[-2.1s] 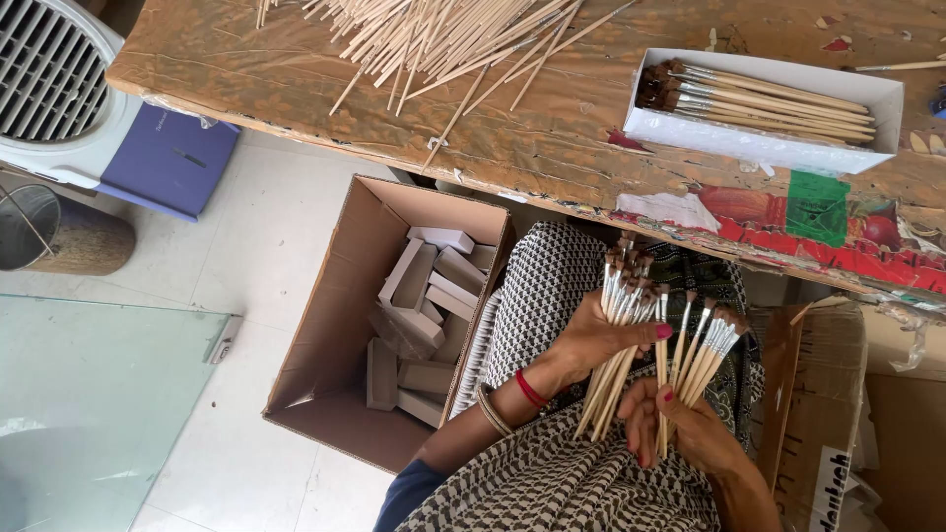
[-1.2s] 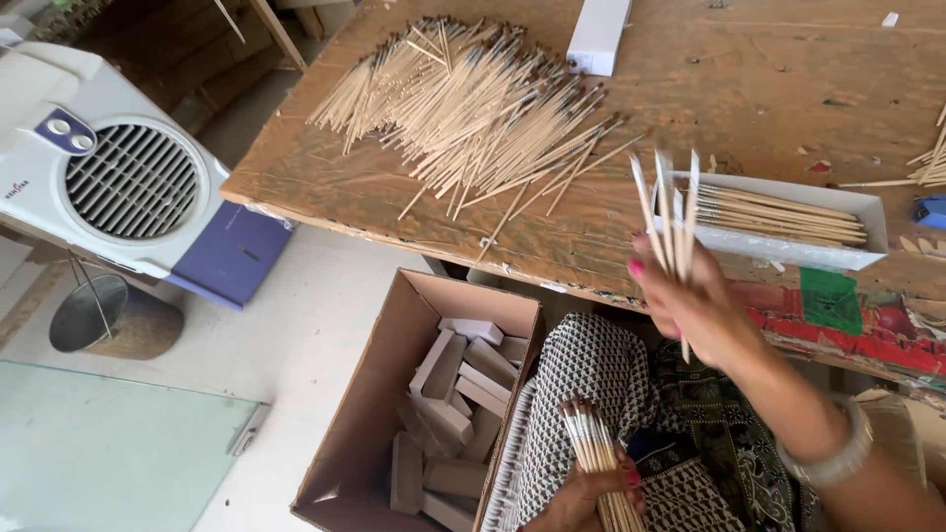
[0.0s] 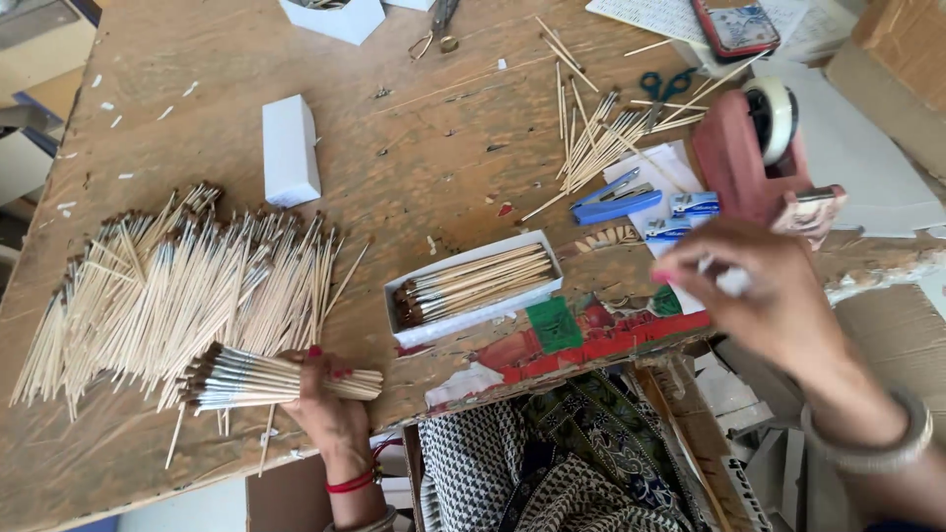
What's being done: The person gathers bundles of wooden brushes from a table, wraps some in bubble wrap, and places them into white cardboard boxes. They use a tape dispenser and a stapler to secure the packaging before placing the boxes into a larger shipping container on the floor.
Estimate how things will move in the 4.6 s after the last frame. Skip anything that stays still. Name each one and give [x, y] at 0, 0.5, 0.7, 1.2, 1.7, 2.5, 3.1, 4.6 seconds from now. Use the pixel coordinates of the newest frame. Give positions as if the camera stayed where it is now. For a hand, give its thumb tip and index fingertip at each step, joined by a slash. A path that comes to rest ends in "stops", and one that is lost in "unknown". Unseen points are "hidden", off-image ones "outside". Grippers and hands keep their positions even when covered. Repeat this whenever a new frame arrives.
large bundle of wooden brushes: [278, 380] [641, 326] [694, 306] [707, 305] [589, 393] [471, 257] [476, 275] [481, 281]
white paper strip: [668, 214] [675, 227] [675, 214] [477, 209] [450, 289] [485, 289] [485, 289] hidden
big pile of wooden brushes: [185, 303] [185, 303] [185, 303] [185, 303] [185, 303] [185, 303] [185, 303] [190, 282]
left hand: [319, 352]/[301, 356] [598, 344]/[614, 309] [673, 301]/[691, 285] [700, 299]/[712, 284] [548, 398]/[585, 359] [485, 281]/[472, 240] [500, 294]/[472, 255] [300, 292]/[253, 263]
right hand: [680, 294]/[666, 288] [692, 234]/[680, 232] [701, 221]/[697, 223] [555, 193]/[525, 207] [498, 287]/[467, 298] [552, 268]/[528, 264] [506, 337]/[493, 257] [290, 264]/[314, 234]

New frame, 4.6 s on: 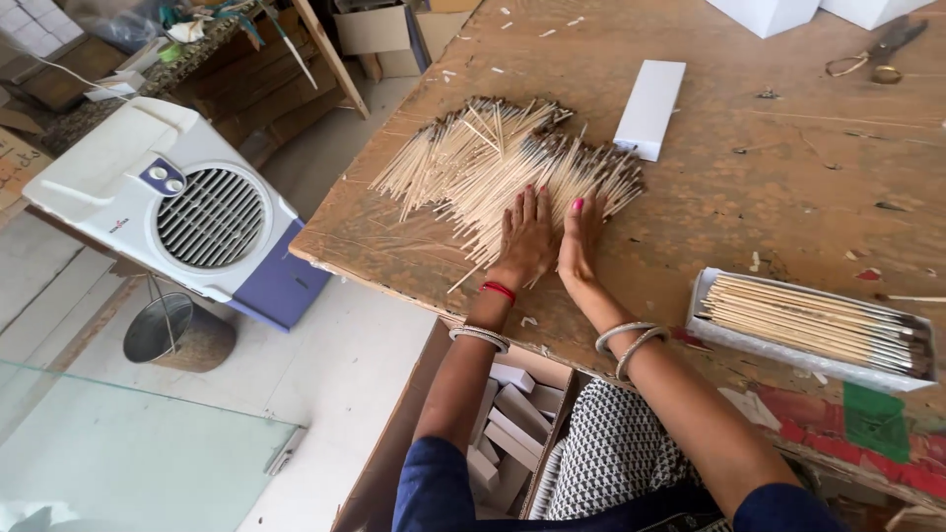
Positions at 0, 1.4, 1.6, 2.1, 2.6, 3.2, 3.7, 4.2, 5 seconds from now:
white paper strip: outside outside outside outside outside outside [759, 333] [765, 334] [760, 342]
big pile of wooden brushes: [507, 177] [515, 202] stops
left hand: [563, 231]/[541, 187] [683, 245]/[662, 197] [840, 328]/[859, 273] outside outside [880, 292]/outside [736, 379]/[719, 297] [812, 407]/[791, 321] [655, 357]/[711, 303]
right hand: [575, 203]/[599, 188] outside outside outside outside outside [822, 366]/[787, 339] [821, 388]/[807, 328] [854, 410]/[830, 328]

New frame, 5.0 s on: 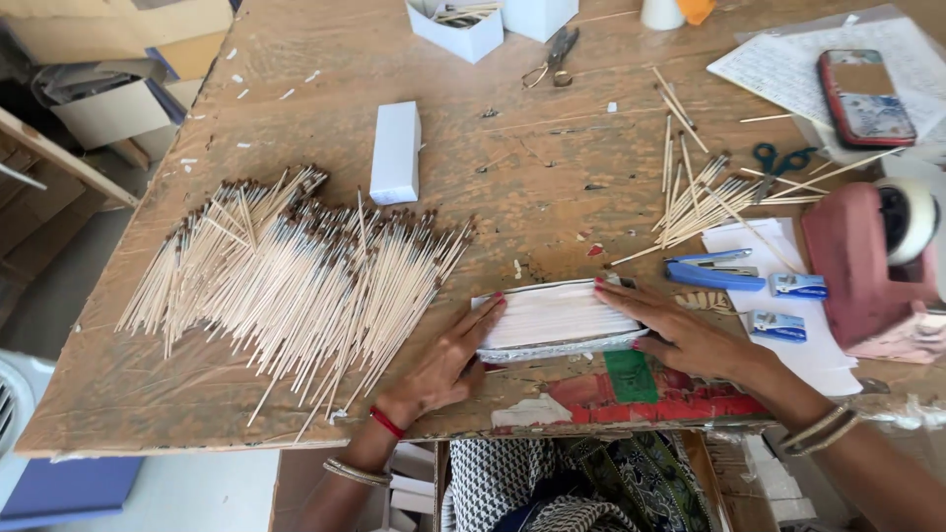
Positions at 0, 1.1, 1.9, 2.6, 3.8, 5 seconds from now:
bubble wrap piece: hidden [582, 388] [552, 297] [553, 313] [537, 303] [541, 307]
left hand: [479, 365]/[502, 300] [492, 382]/[494, 353] [491, 298]/[476, 289] [488, 298]/[494, 294] [520, 349]/[531, 286] [519, 351]/[528, 280]
right hand: [635, 344]/[594, 286] [658, 367]/[640, 340] [600, 282]/[609, 272] [591, 310]/[594, 294] [916, 508]/[914, 507] outside

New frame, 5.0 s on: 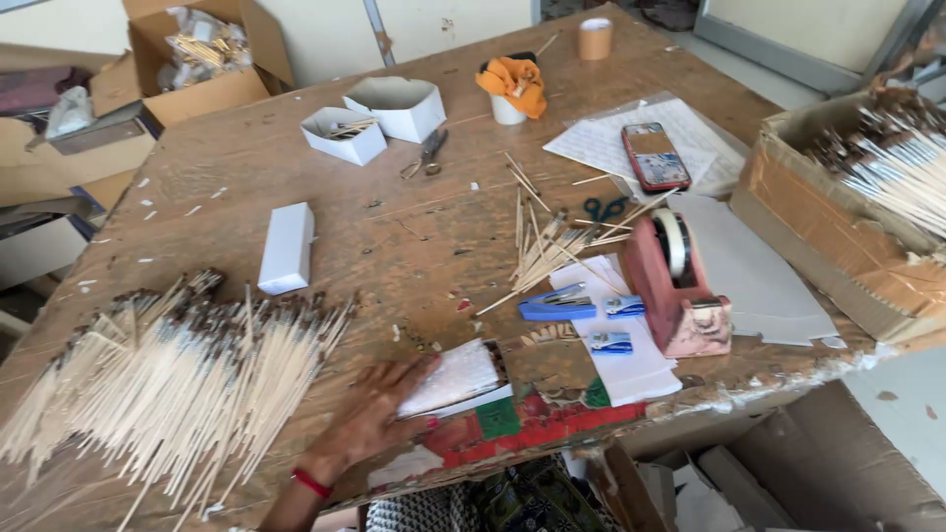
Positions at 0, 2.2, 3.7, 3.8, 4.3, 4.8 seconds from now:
white cardboard box tray: [451, 386] [401, 445] [397, 404] [405, 399] [409, 385] [412, 380]
white cardboard box lid: hidden [445, 417] [434, 398] [439, 395] [441, 386] [445, 382]
left hand: [432, 420]/[433, 353] [404, 463]/[388, 450] [403, 428]/[416, 403] [402, 426]/[411, 405] [408, 422]/[409, 400] [409, 418]/[410, 400]
right hand: [882, 526]/[874, 528] [468, 455]/[426, 399] [434, 448]/[423, 383] outside/[448, 466] [708, 295]/[696, 297] [713, 325]/[712, 322]

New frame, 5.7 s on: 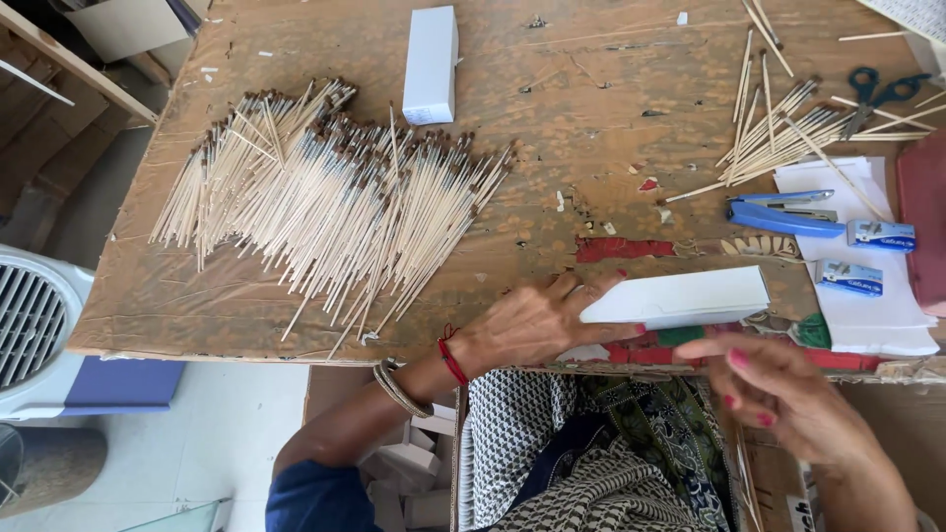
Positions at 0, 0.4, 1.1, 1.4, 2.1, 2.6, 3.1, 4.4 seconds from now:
white cardboard box tray: [677, 307] [625, 275] [639, 282] [635, 282] [672, 324] [637, 282] [677, 286] [685, 299]
white cardboard box lid: [676, 297] [624, 264] [636, 272] [631, 274] [672, 315] [634, 274] [676, 277] [685, 290]
left hand: [585, 321]/[644, 325] [582, 293]/[571, 221] [643, 274]/[640, 255] [629, 269]/[625, 249] [678, 353]/[673, 319] [627, 325]/[664, 299] [612, 322]/[640, 286] [605, 320]/[640, 288]
right hand: [742, 346]/[693, 343] [711, 334]/[715, 302] outside outside [862, 334]/[694, 356] [805, 361]/[690, 322] outside [716, 287]/[635, 323]

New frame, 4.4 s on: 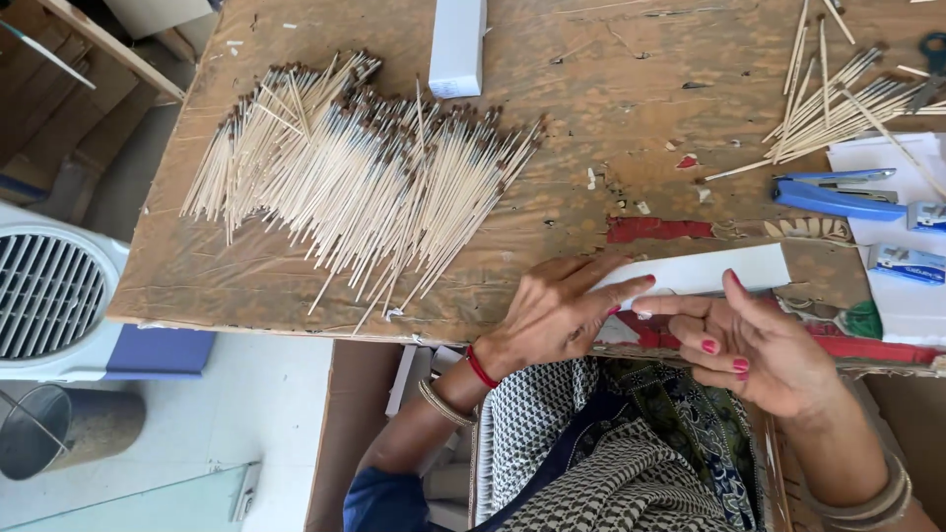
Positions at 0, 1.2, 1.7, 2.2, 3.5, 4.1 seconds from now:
white cardboard box tray: [692, 282] [641, 257] [641, 252] [644, 268] [680, 325] [530, 49]
white cardboard box lid: [692, 273] [637, 247] [637, 244] [641, 260] [679, 315] [528, 37]
left hand: [608, 304]/[645, 271] [645, 253]/[650, 233] [646, 252]/[640, 229] [638, 286]/[650, 248] [637, 361]/[674, 330] [525, 280]/[525, 269]

